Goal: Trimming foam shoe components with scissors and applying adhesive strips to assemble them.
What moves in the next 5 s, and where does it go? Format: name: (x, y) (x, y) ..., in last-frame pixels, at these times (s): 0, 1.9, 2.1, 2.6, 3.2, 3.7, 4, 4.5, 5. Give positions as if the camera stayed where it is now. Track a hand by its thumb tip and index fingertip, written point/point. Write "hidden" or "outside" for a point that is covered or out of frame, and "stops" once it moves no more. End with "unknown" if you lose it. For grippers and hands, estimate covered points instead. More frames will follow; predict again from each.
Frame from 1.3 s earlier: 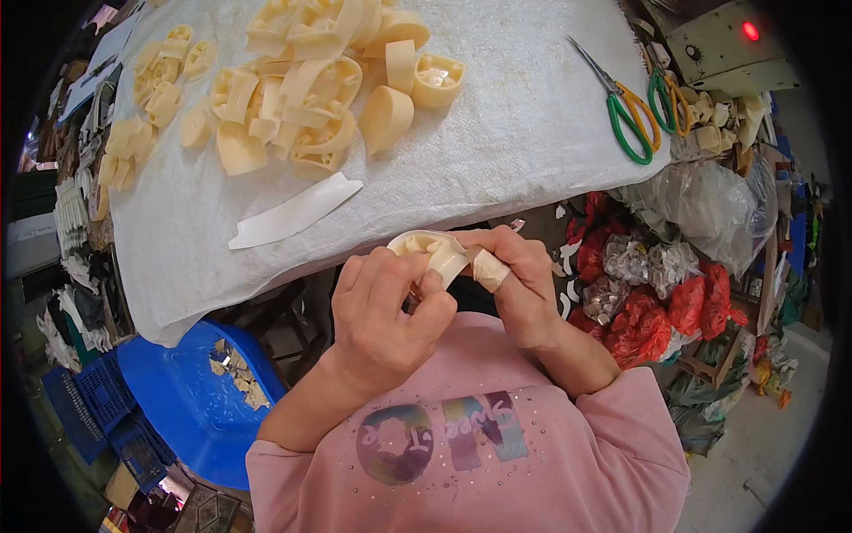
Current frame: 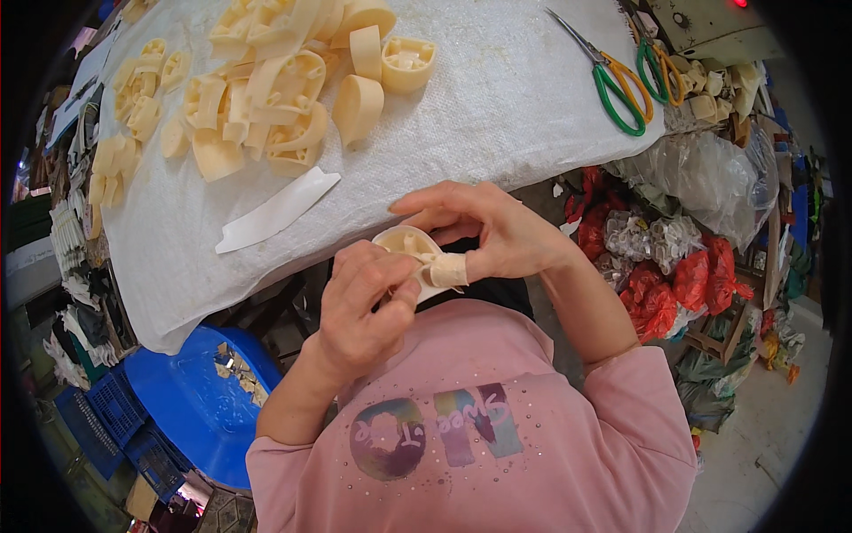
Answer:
cream shoe heel wrapped in gold strip: (410, 260) (426, 247) (406, 255) (401, 270) (426, 283) (403, 260) (379, 253) (390, 241) (375, 249)
left hand: (414, 291)/(409, 294) (397, 314)/(387, 208) (398, 250)/(415, 190) (370, 244)/(389, 195) (344, 254)/(395, 183) (367, 232)/(377, 179) (324, 228)/(358, 206) (345, 245)/(363, 184) (380, 283)/(354, 186)
right hand: (429, 282)/(390, 203) (433, 279)/(429, 171) (413, 291)/(419, 185) (413, 303)/(403, 206) (405, 239)/(393, 247) (402, 256)/(379, 205) (413, 258)/(374, 202) (415, 229)/(378, 189) (442, 226)/(367, 202)

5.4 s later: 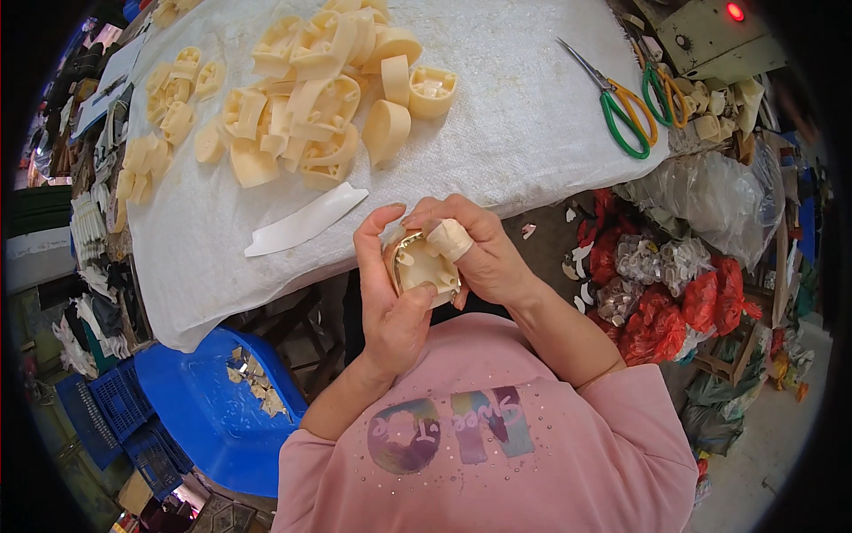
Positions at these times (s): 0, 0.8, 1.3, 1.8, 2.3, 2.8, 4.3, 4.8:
cream shoe heel wrapped in gold strip: (422, 266) (408, 253) (400, 248) (408, 239) (401, 242) (402, 239) (437, 265) (422, 245)
left hand: (427, 297)/(401, 204) (419, 273)/(378, 207) (359, 241)/(380, 197) (363, 244)/(386, 189) (394, 257)/(382, 197) (326, 228)/(387, 191) (443, 274)/(417, 231) (437, 251)/(399, 213)
right hand: (428, 229)/(402, 230) (429, 257)/(405, 206) (426, 244)/(395, 202) (457, 212)/(404, 195) (425, 242)/(401, 202) (442, 219)/(412, 187) (454, 232)/(428, 232) (460, 215)/(417, 207)

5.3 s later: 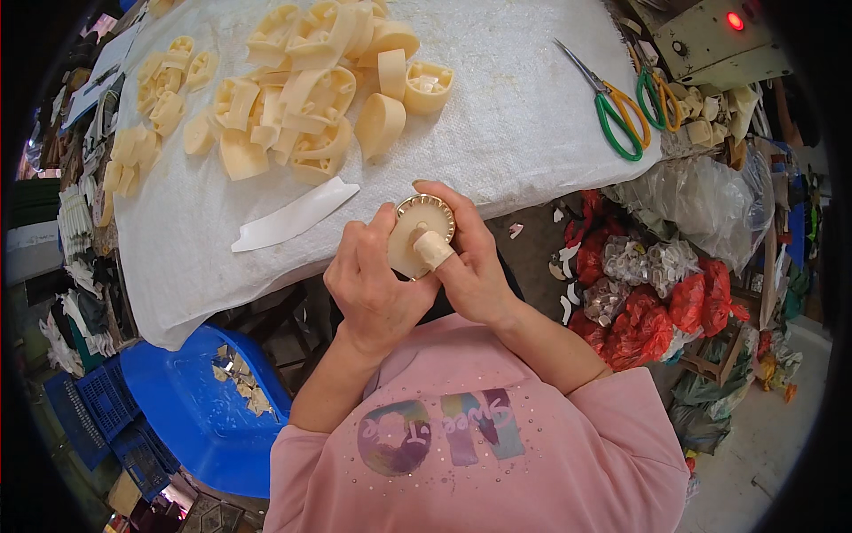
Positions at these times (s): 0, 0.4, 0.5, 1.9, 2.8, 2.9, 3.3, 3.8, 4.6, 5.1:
cream shoe heel wrapped in gold strip: (419, 236) (412, 237) (409, 235) (414, 229) (398, 243) (397, 243) (402, 243) (405, 237) (426, 194) (421, 197)
large green and yellow scissors: (600, 88) (600, 88) (600, 88) (601, 87) (538, 264) (537, 264) (541, 262) (545, 253) (630, 169) (612, 159)
left hand: (430, 240)/(390, 206) (429, 246)/(406, 208) (431, 249)/(407, 210) (426, 271)/(394, 191) (410, 284)/(389, 202) (408, 283)/(388, 202) (415, 282)/(393, 206) (418, 278)/(394, 202) (420, 224)/(409, 174) (416, 228)/(403, 177)
right hand: (417, 245)/(417, 183) (441, 221)/(417, 184) (441, 218)/(415, 185) (627, 130)/(619, 92) (554, 290)/(535, 237) (555, 287)/(536, 240) (573, 278)/(538, 237) (559, 263)/(547, 229) (599, 204)/(586, 137) (567, 186)/(549, 131)

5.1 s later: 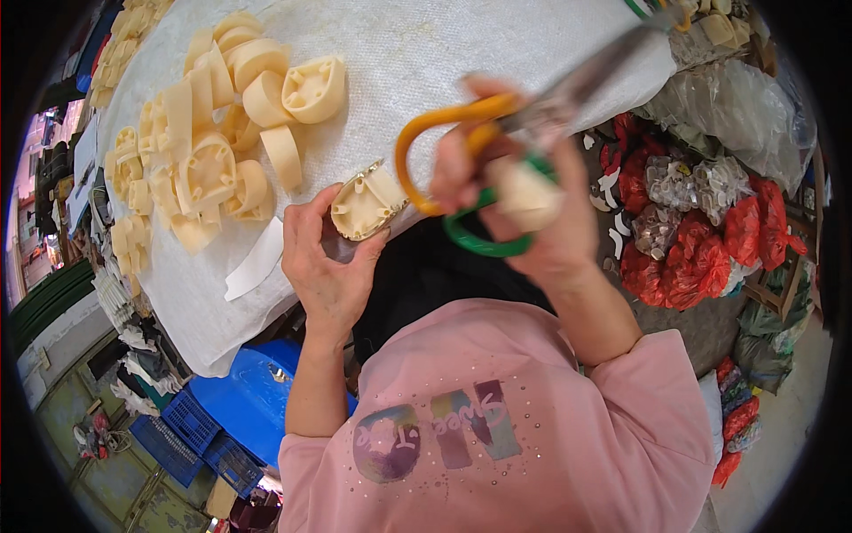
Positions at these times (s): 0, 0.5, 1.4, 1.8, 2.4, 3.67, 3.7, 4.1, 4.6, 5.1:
cream shoe heel wrapped in gold strip: (367, 203) (367, 203) (362, 208) (363, 205) (352, 205) (354, 209) (353, 209) (348, 205) (352, 200) (356, 199)
large green and yellow scissors: (530, 123) (470, 122) (436, 69) (460, 52) (506, 62) (498, 134) (473, 137) (405, 127) (430, 127) (364, 74)
right hand: (497, 168)/(457, 91) (450, 167)/(412, 101) (414, 99)/(388, 63) (405, 113)/(383, 55) (501, 92)/(441, 40) (455, 189)/(404, 93) (453, 193)/(399, 94) (375, 180)/(346, 112) (388, 196)/(344, 110) (330, 144)/(295, 64)

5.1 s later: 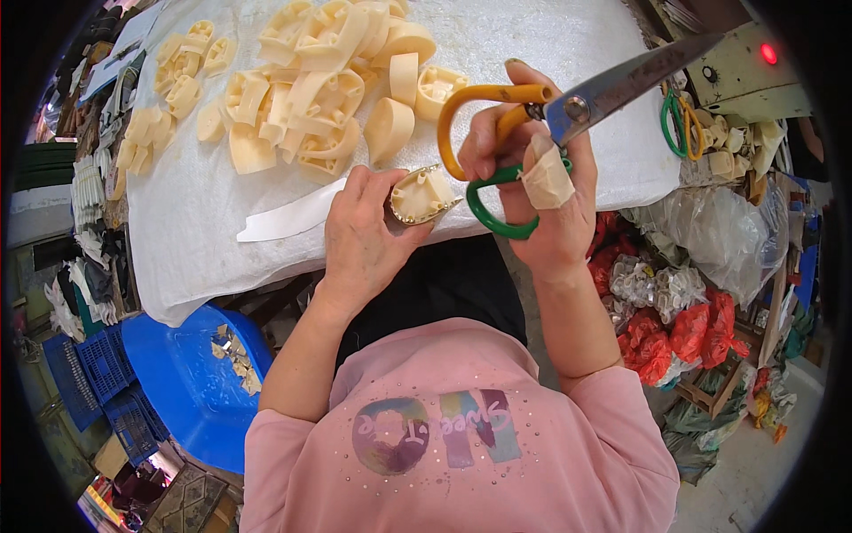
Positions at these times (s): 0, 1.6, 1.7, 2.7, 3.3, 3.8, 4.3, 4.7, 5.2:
cream shoe heel wrapped in gold strip: (421, 196) (421, 200) (419, 198) (431, 187) (209, 323) hidden hidden hidden hidden
large green and yellow scissors: (562, 117) (482, 106) (488, 102) (526, 105) (596, 86) (589, 94) (571, 93) stops
curved white adhesive strip: (302, 215) (302, 215) (302, 215) (302, 215) (302, 215) (302, 215) (310, 212) (339, 246) (346, 204)
left hand: (421, 224)/(402, 181) (432, 222)/(374, 152) (432, 220)/(372, 150) (431, 216)/(404, 159) (222, 317)/(207, 326) (223, 318)/(206, 320) (299, 254)/(293, 228) (322, 261)/(327, 246) (364, 267)/(379, 239)
right hand: (524, 143)/(502, 73) (440, 138)/(426, 88) (440, 141)/(424, 85) (504, 115)/(492, 78) (611, 106)/(616, 77) (601, 107)/(605, 83) (596, 119)/(601, 96) (522, 163)/(528, 132) (428, 213)/(400, 186)

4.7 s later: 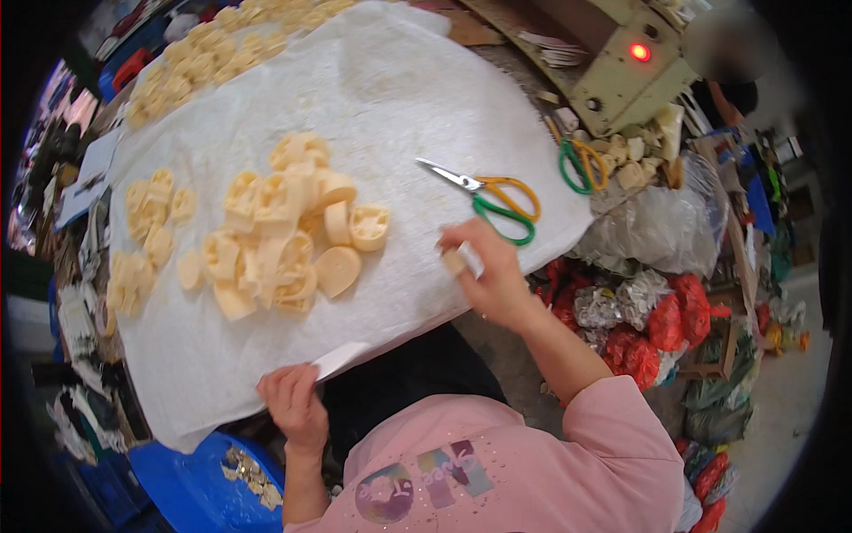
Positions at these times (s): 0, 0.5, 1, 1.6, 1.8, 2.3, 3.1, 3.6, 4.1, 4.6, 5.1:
curved white adhesive strip: (324, 365) (320, 334) (355, 286) (397, 271) (372, 289) (309, 337) (311, 365) (310, 365) (323, 367) (329, 366) (353, 367)
plain cream shoe heel: hidden hidden hidden (412, 209) (430, 212) (440, 244) (360, 373) (356, 366) (360, 361) (363, 360) (379, 355)
left hand: (312, 379)/(314, 366) (348, 378)/(354, 354) (355, 301)/(358, 267) (387, 281)/(380, 246) (358, 310)/(355, 282) (297, 344)/(318, 313) (310, 369)/(336, 326) (310, 370)/(334, 328) (318, 370)/(338, 329) (321, 370)/(337, 350) (345, 364)/(359, 346)
right hand: (447, 265)/(444, 240) (385, 325)/(359, 312) (386, 237)/(375, 206) (430, 225)/(416, 177) (441, 228)/(430, 182) (437, 248)/(439, 218) (372, 357)/(356, 364) (370, 357)/(351, 354) (378, 361)/(356, 351) (394, 367)/(359, 369) (399, 372)/(377, 363)

